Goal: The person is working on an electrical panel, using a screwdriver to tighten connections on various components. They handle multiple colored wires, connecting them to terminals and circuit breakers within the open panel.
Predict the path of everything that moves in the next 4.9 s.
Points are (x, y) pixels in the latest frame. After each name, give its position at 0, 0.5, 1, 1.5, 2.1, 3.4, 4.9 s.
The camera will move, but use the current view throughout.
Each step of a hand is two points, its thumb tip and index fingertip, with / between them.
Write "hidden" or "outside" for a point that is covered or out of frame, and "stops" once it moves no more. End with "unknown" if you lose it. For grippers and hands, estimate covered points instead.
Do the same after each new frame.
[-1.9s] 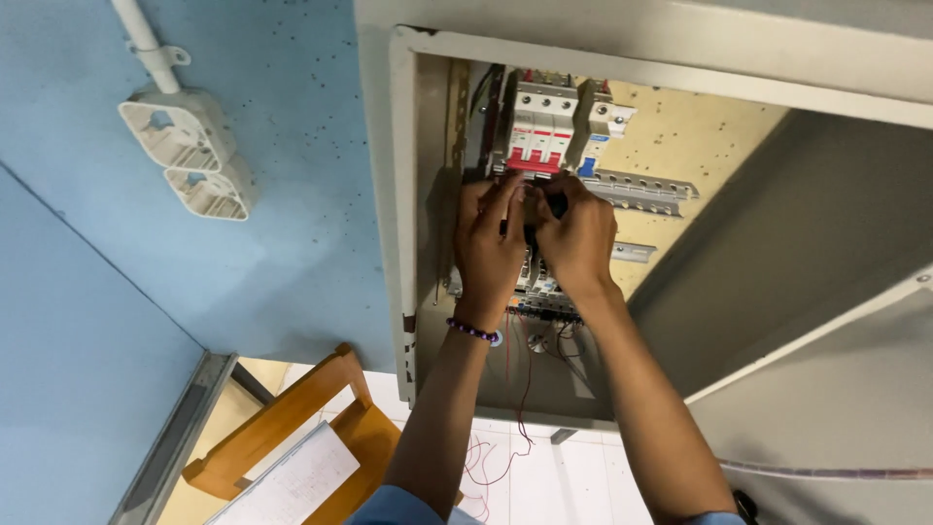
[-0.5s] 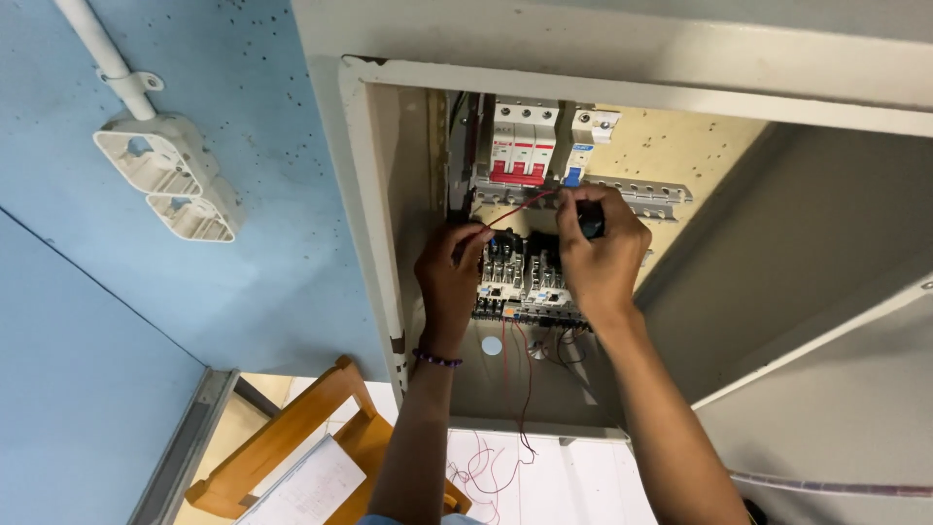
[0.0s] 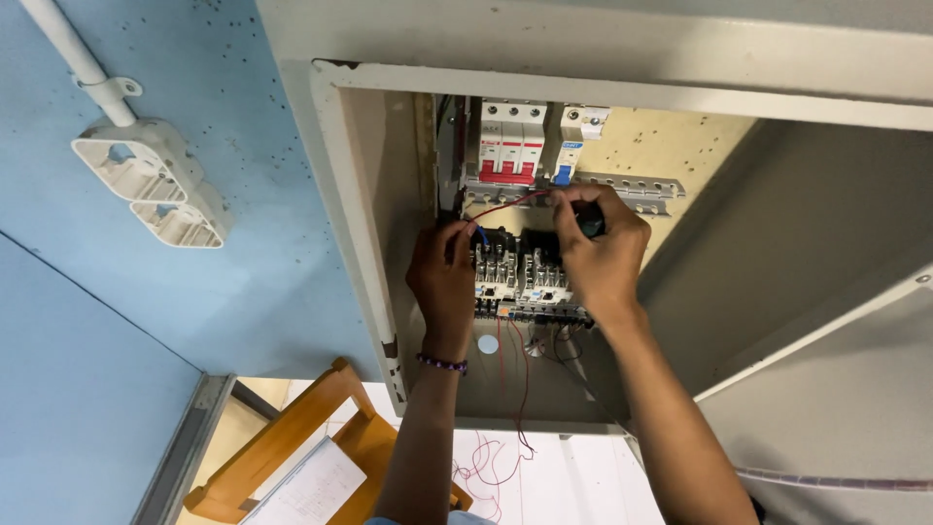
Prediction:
green-handled screwdriver: (589, 223) (604, 220) (601, 237) (579, 235) (563, 234) (551, 219) (575, 227)
short red wire: (504, 206) (508, 208) (509, 214) (497, 201) (489, 209) (482, 212) (514, 205)
left hand: (473, 225)/(468, 222) (474, 235)/(474, 230) (469, 227)/(462, 229) (468, 228)/(459, 226) (465, 226)/(458, 223) (460, 242)/(461, 228) (497, 219)/(499, 218)
right hand: (557, 191)/(558, 197) (571, 189)/(574, 194) (566, 214)/(567, 216) (546, 232)/(537, 220) (521, 223)/(515, 213) (519, 203)/(518, 201) (540, 197)/(551, 201)

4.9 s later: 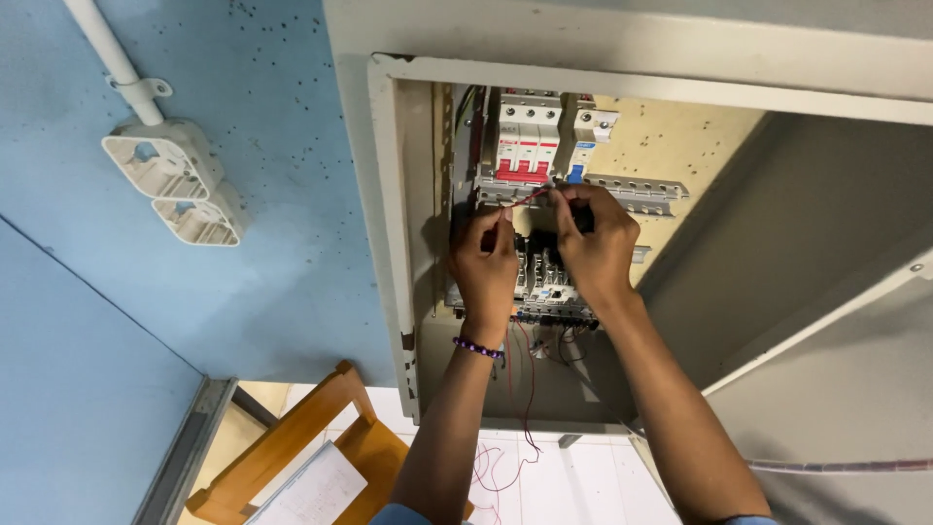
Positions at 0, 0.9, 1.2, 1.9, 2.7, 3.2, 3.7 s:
green-handled screwdriver: (582, 220) (598, 225) (598, 222) (601, 211) (631, 283) (644, 337) (656, 388)
short red wire: (523, 200) (535, 192) (551, 192) hidden hidden hidden hidden
left hand: (507, 213)/(509, 213) (519, 214)/(521, 199) (538, 205)/(537, 189) (530, 193)/(532, 196) (577, 197)/(578, 187) (571, 199)/(579, 190) (568, 195)/(571, 189)
right hand: (549, 192)/(559, 196) (571, 199)/(577, 200) (573, 206)/(577, 204) (575, 186)/(579, 187) (599, 196)/(595, 189) (598, 207)/(597, 193) (675, 294)/(665, 285)

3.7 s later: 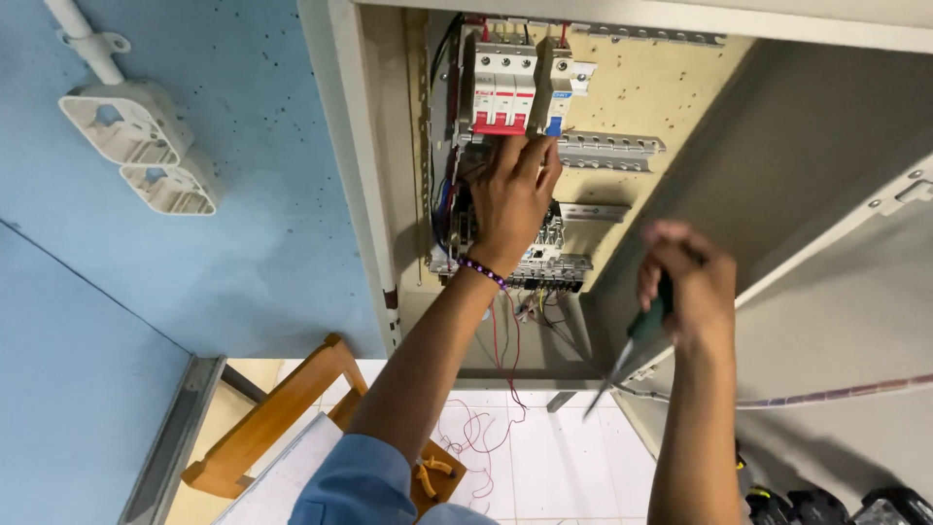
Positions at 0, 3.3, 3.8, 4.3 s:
green-handled screwdriver: (639, 332) hidden hidden (582, 235)
left hand: (551, 146)/(554, 139) (526, 154)/(533, 165) (522, 153)/(529, 163) (523, 150)/(529, 187)

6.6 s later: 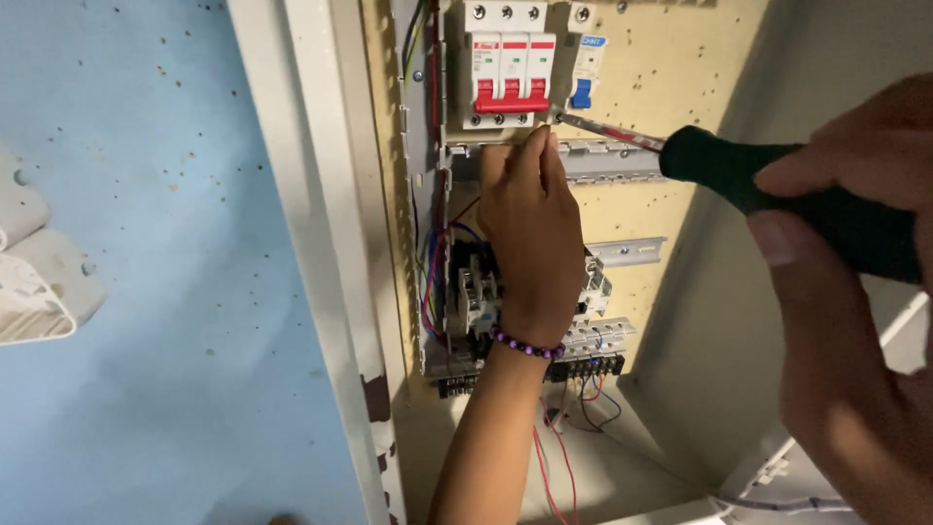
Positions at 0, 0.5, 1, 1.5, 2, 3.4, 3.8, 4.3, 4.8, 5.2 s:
green-handled screwdriver: hidden (733, 185) (754, 192) (730, 201) (736, 206) (707, 203) (699, 202) (683, 196) (708, 205) (688, 232)
short red wire: (468, 209) (474, 202) (482, 198) (477, 191) (476, 205) (474, 208) (478, 205) (468, 209) (475, 212) (480, 215)
left hand: (548, 142)/(567, 155) (556, 154)/(560, 144) (566, 159)/(570, 162) (562, 148)/(567, 159) (552, 153)/(560, 154) (556, 156)/(563, 167) (556, 154)/(561, 170) (549, 161)/(552, 173) (555, 165)/(559, 175) (558, 165)/(561, 180)

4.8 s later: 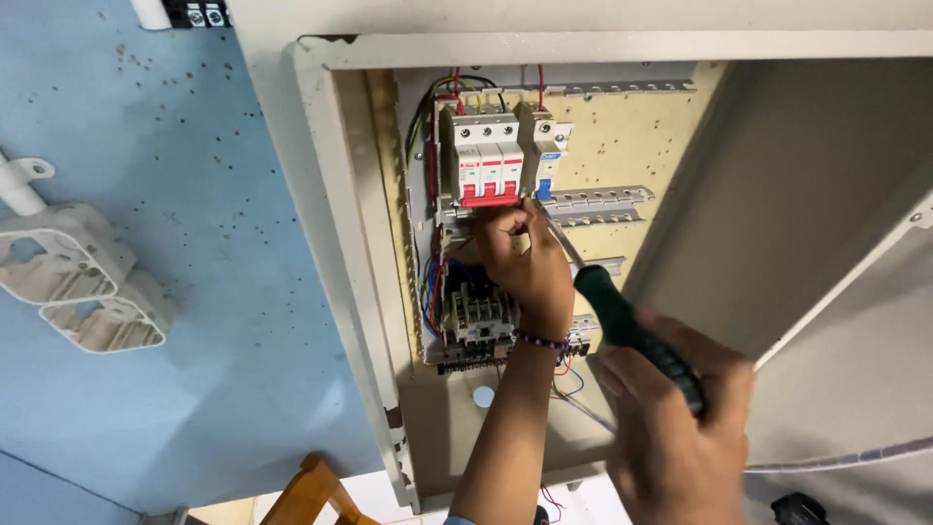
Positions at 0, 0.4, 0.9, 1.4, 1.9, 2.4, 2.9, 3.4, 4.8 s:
green-handled screwdriver: (604, 296) (594, 307) (616, 302) (601, 311) (609, 303) (609, 301) (591, 311) (597, 315) (622, 297)
short red wire: (462, 245) (466, 250) (465, 251) (462, 251) (468, 246) (469, 244) (463, 247) (464, 249) (503, 229)
left hand: (526, 207)/(528, 218) (527, 210)/(529, 224) (528, 211)/(532, 226) (527, 210)/(529, 226) (528, 209)/(529, 222) (527, 210)/(528, 223) (527, 210)/(521, 223) (532, 210)/(530, 224) (545, 246)/(564, 237)
right hand: (609, 373)/(603, 355) (619, 393)/(632, 351) (620, 383)/(662, 340) (587, 381)/(637, 351) (615, 373)/(667, 341) (597, 367)/(655, 332) (594, 377)/(639, 327) (584, 382)/(641, 352) (640, 366)/(677, 325)

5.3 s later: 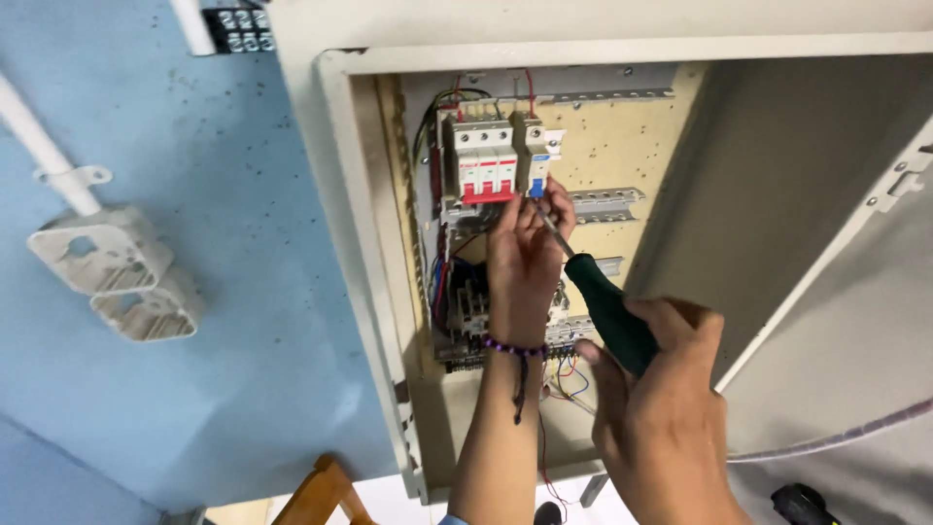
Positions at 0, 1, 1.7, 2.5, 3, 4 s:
green-handled screwdriver: (589, 281) (580, 280) (583, 280) (589, 349) (652, 282) (561, 198)
left hand: (520, 193)/(539, 184) (517, 192)/(532, 193) (526, 196)/(537, 195) (514, 195)/(540, 188) (492, 245)/(503, 256) (514, 220)/(525, 238)
right hand: (590, 349)/(642, 305) (565, 337)/(612, 306) (595, 286)/(582, 330) (602, 375)/(591, 418) (571, 275)/(580, 308) (530, 216)/(545, 230)

